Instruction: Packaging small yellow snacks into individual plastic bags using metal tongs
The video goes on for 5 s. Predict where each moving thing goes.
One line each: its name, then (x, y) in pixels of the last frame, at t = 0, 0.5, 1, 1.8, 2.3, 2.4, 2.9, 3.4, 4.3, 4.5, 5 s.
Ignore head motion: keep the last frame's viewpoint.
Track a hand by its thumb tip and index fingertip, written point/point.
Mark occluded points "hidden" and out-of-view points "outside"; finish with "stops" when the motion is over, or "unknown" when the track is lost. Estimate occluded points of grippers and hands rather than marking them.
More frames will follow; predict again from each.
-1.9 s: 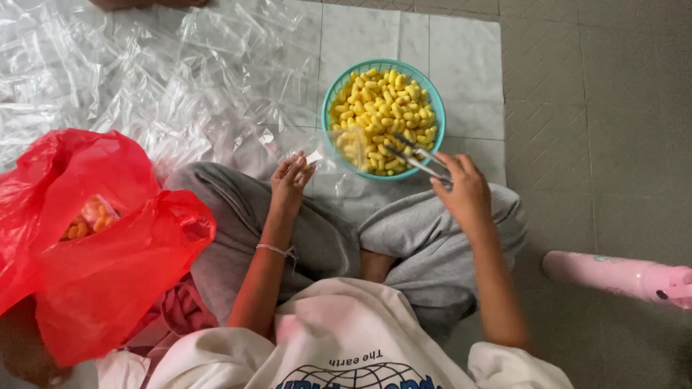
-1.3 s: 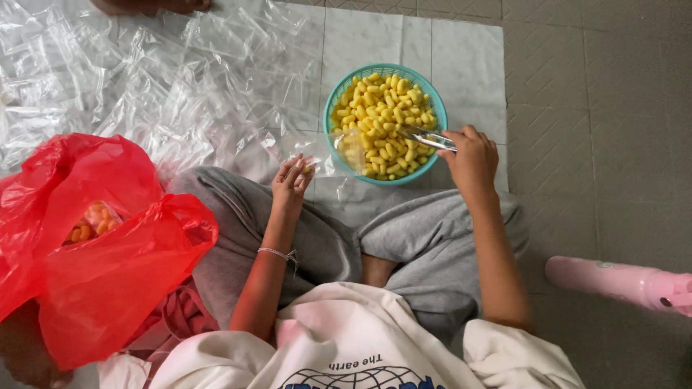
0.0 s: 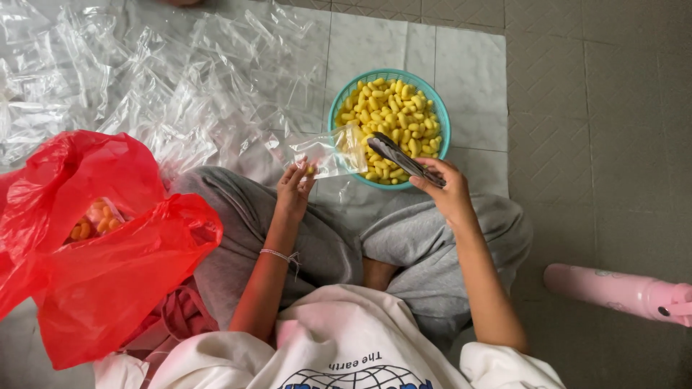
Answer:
metal tongs: (405, 161) (386, 177) (373, 177) (372, 180) (367, 180) (367, 178) (366, 189) (372, 189) (370, 189) (371, 194) (401, 170)
small clear plastic bag: (331, 153) (356, 175) (352, 175) (353, 175) (351, 178) (351, 176) (351, 182) (355, 182) (353, 185) (351, 186) (334, 162)
yellow puffed snack: (370, 138) (346, 167) (326, 168) (329, 170) (325, 177) (324, 176) hidden hidden hidden hidden hidden
left hand: (303, 164)/(304, 159) (325, 172)/(323, 168) (325, 173)/(323, 169) (325, 172)/(325, 159) (321, 168)/(323, 167) (319, 167)/(321, 166) (325, 169)/(326, 169) (327, 173)/(328, 172) (328, 174)/(329, 173) (326, 174)/(328, 174) (304, 163)/(304, 163)
right hand: (407, 179)/(416, 159) (392, 191)/(395, 172) (383, 197)/(388, 174) (385, 193)/(384, 174) (379, 193)/(378, 174) (382, 192)/(380, 175) (382, 200)/(379, 186) (389, 201)/(387, 188) (382, 201)/(385, 188) (388, 204)/(385, 190) (409, 190)/(414, 166)

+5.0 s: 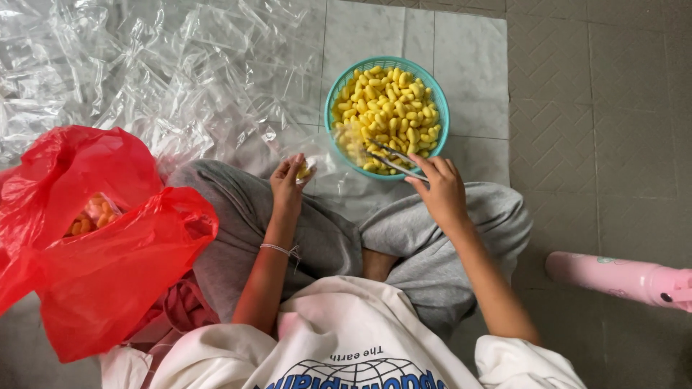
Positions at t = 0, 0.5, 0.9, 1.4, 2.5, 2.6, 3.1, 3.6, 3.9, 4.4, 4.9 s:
metal tongs: (398, 160) (396, 160) (413, 148) (406, 147) (368, 171) (368, 171) (368, 168) (367, 169) (366, 171) (368, 172) (370, 168)
small clear plastic bag: (331, 153) (322, 144) (323, 146) (329, 150) (353, 169) (352, 169) (352, 170) (353, 172) (352, 173) (352, 173) (345, 166)
left hand: (300, 155)/(301, 155) (292, 156)/(293, 153) (294, 155)/(295, 153) (298, 156)/(298, 154) (325, 165)/(330, 163) (324, 165)/(329, 163) (326, 164)/(330, 163) (326, 164)/(328, 165) (324, 161)/(329, 163) (322, 161)/(328, 162) (315, 158)/(322, 157)
right hand: (407, 180)/(411, 156) (403, 179)/(412, 158) (428, 166)/(429, 147) (417, 165)/(420, 145) (380, 186)/(387, 167) (382, 186)/(386, 164) (386, 182)/(383, 164) (387, 183)/(384, 165) (385, 184)/(381, 167) (383, 183)/(383, 169) (387, 181)/(388, 164)

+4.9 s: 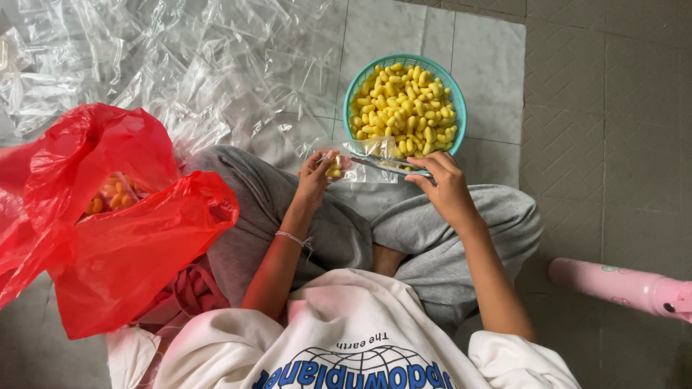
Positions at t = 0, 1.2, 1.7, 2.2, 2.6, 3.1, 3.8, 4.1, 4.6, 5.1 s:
metal tongs: (390, 164) (420, 140) (432, 153) (423, 152) (418, 152) (392, 166) stops
small clear plastic bag: (362, 161) (347, 146) (348, 146) (349, 146) (350, 148) (367, 167) stops
left hand: (333, 151)/(339, 151) (316, 147)/(320, 146) (316, 147)/(320, 147) (316, 148)/(320, 147) (320, 148)/(324, 147) (343, 157)/(343, 158) (345, 157)/(345, 155) (340, 158)/(345, 158) (341, 156)/(346, 157) (347, 161)/(349, 155)
right hand: (406, 178)/(409, 161) (429, 158)/(437, 140) (442, 168)/(449, 153) (432, 165)/(438, 152) (430, 165)/(432, 153) (404, 178)/(405, 161) (408, 177)/(408, 158) (409, 174)/(409, 159) (408, 180)/(409, 163) (409, 173)/(409, 160)

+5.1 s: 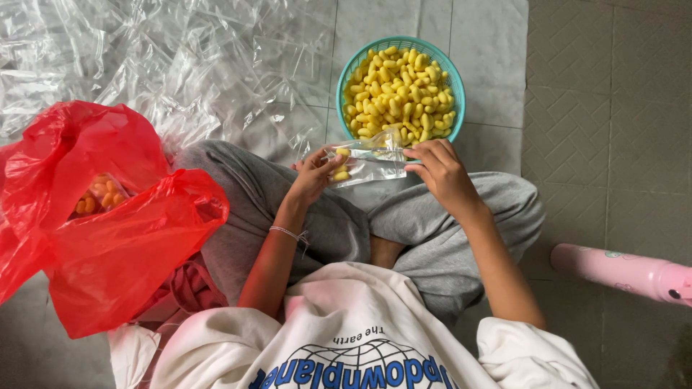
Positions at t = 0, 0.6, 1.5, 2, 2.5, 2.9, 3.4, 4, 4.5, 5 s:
metal tongs: (389, 156) (387, 156) (389, 153) (402, 161) (389, 170) (392, 164) (381, 169) (374, 166) (423, 151) (422, 100)
small clear plastic bag: (367, 158) (357, 155) (367, 154) (374, 162) (369, 171) (372, 166) (366, 167) (364, 167) (343, 152) (341, 149)
left hand: (341, 154)/(343, 147) (335, 147)/(337, 147) (327, 141)/(342, 140) (334, 152)/(339, 146) (337, 149)/(342, 142) (340, 148)/(345, 141) (335, 146)/(344, 148) (334, 149)/(337, 143) (312, 142)/(319, 148) (309, 143)/(316, 147)
right hand: (404, 166)/(404, 152) (403, 171)/(401, 154) (403, 162)/(404, 148) (422, 169)/(421, 153) (402, 181)/(411, 166) (408, 176)/(428, 177) (397, 182)/(421, 185) (387, 179)/(410, 184) (433, 172)/(458, 182) (428, 120)/(442, 118)

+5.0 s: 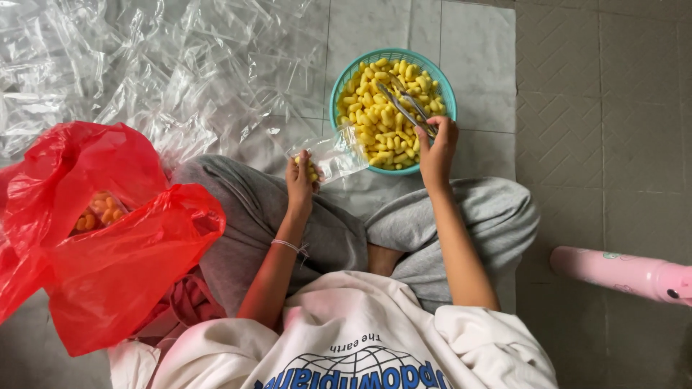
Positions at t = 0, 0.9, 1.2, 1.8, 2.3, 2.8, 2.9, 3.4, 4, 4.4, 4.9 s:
metal tongs: (408, 107) (407, 109) (407, 109) (407, 109) (407, 109) (406, 112) (408, 111) (416, 120) (406, 123) (390, 116) (403, 114)
small clear plastic bag: (333, 158) (390, 144) (389, 144) (385, 146) (380, 146) (344, 137) (339, 133) (335, 133) (324, 126) (325, 129) (325, 132)
red plastic bag: (102, 234) (95, 234) (67, 260) (63, 289) (59, 321) stops
left hand: (301, 152)/(308, 156) (227, 176)/(194, 163) (97, 260)/(57, 251) unknown
right hand: (416, 126)/(430, 124) (409, 147)/(426, 128) (409, 148)/(424, 129) (406, 148)/(423, 129) (402, 156)/(417, 139) (404, 136)/(424, 122) (406, 134)/(427, 118) (433, 140)/(433, 115) (418, 144)/(425, 120) (406, 131)/(411, 113) (417, 127)/(422, 110)

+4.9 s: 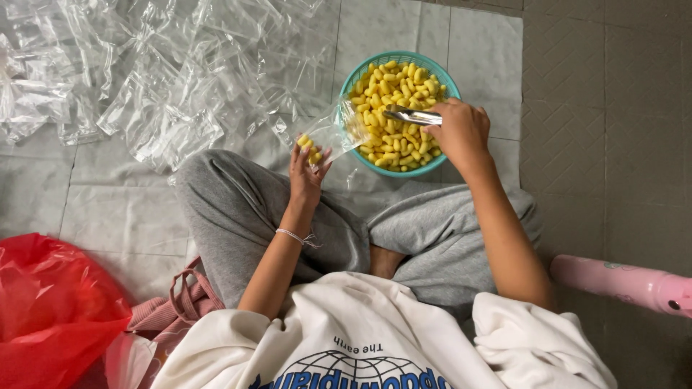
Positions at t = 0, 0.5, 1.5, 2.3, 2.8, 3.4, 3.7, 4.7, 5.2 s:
metal tongs: (414, 117) (405, 123) (408, 134) (436, 184) (415, 186) (393, 179) (391, 181) (383, 172) (431, 133)
small clear plastic bag: (333, 133) (330, 135) (342, 136) (360, 156) (381, 176) (365, 167) (366, 166) (359, 162) (330, 139)
yellow puffed snack: hidden hidden hidden (396, 156) (375, 162) (351, 168) (348, 166) (345, 168) (325, 153)
left hand: (307, 147)/(300, 135) (307, 148)/(299, 137) (314, 148)/(308, 133) (324, 153)/(321, 132) (350, 166)/(351, 146) (344, 166)/(333, 140) (339, 163)/(334, 154) (341, 163)/(327, 145) (317, 150)/(304, 144)
right hand: (426, 131)/(431, 115) (416, 135)/(422, 122) (424, 149)/(426, 135) (448, 182)/(434, 184) (418, 194)/(419, 182) (406, 192)/(406, 169) (403, 197)/(407, 176) (398, 184)/(404, 168) (440, 151)/(443, 129)

